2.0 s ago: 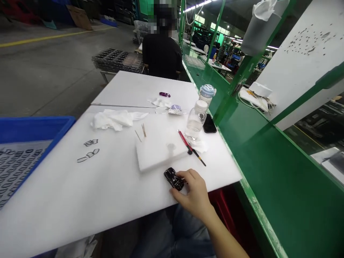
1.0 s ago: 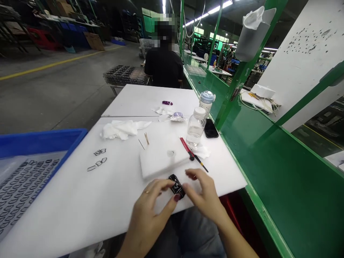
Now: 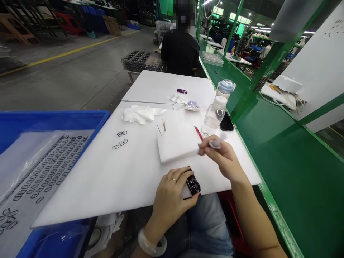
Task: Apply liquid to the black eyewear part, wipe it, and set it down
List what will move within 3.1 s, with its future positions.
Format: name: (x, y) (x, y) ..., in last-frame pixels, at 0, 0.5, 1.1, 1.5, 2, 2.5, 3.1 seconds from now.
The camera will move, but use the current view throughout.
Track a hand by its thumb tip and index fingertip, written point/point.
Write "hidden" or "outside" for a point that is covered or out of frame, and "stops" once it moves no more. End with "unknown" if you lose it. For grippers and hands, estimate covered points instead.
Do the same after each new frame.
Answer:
clear plastic syringe: (213, 145) (223, 165) (222, 170) (222, 173) (224, 178) (226, 180) (226, 182)
right hand: (206, 148)/(202, 148) (247, 158)/(220, 177) (239, 160)/(222, 184) (240, 163)/(221, 186) (246, 171)/(222, 190) (248, 173)/(224, 192) (256, 171)/(227, 191)

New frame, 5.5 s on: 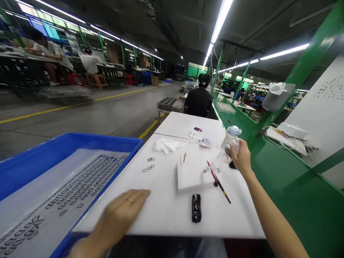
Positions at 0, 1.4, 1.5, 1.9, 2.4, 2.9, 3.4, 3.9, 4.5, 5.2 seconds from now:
small white tissue: (234, 145) (244, 148) (249, 162) (194, 202) (195, 203) (214, 201) (209, 213) (208, 215) (204, 215) (224, 190)
tiny dark plastic insert: hidden (191, 201) (190, 202) (188, 205) (190, 205) (194, 205) (197, 212) (196, 210) hidden hidden
left hand: (134, 202)/(147, 199) (191, 202)/(191, 199) (191, 203)/(191, 201) (191, 203)/(192, 202) (192, 204)/(192, 202) (194, 203)/(194, 201) (195, 213)/(198, 209) (194, 212)/(196, 205) (194, 220)/(198, 198) (195, 228)/(196, 194)
right hand: (235, 145)/(241, 143) (250, 142)/(252, 147) (254, 150)/(255, 157) (197, 207)/(192, 201) (199, 205)/(194, 200) (215, 204)/(210, 199) (208, 211)/(205, 211) (203, 210)/(201, 211) (207, 216)/(202, 210) (200, 208)/(201, 193)

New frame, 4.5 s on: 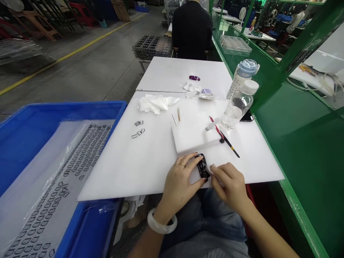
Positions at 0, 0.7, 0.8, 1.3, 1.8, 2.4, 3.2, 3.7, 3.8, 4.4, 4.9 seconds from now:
glossy black car-shaped part: (203, 166) (200, 163) (216, 156) (304, 191) (304, 191) (304, 191) hidden hidden hidden hidden hidden
small white tissue: (210, 170) (231, 145) stops
left hand: (200, 176)/(203, 157) (202, 180)/(199, 153) (201, 181)/(200, 155) (195, 178)/(204, 161) (195, 178)/(204, 162) (198, 180)/(205, 162) (194, 170)/(198, 155) (191, 176)/(196, 155) (190, 175)/(195, 154) unknown
right hand: (213, 173)/(208, 168) (206, 165)/(205, 151) (226, 160)/(226, 146) (264, 134)/(264, 127) (247, 121)/(249, 113) (247, 132)/(249, 121) (245, 109)/(242, 104) (249, 112)/(242, 109) (250, 114)/(242, 112) (245, 104)/(242, 105) (249, 109)/(242, 111)

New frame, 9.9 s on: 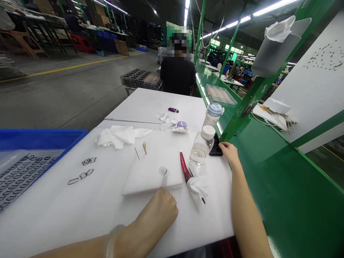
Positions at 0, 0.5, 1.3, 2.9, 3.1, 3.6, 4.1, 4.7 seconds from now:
right hand: (220, 144)/(219, 144) (220, 144)/(219, 144) (220, 144)/(219, 144) (213, 160)/(209, 153) (222, 158)/(216, 150) (219, 144)/(217, 143) (214, 146)/(217, 141) (215, 142)/(217, 141)

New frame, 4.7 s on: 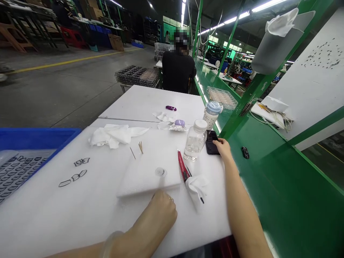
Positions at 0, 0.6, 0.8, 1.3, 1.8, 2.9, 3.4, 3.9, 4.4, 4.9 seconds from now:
right hand: (214, 141)/(216, 140) (214, 141)/(215, 139) (209, 141)/(216, 139) (218, 146)/(215, 140) (211, 144)/(216, 140) (219, 148)/(215, 140) (216, 146)/(215, 139) (218, 144)/(216, 139) (213, 141)/(216, 139) (211, 145)/(216, 139)

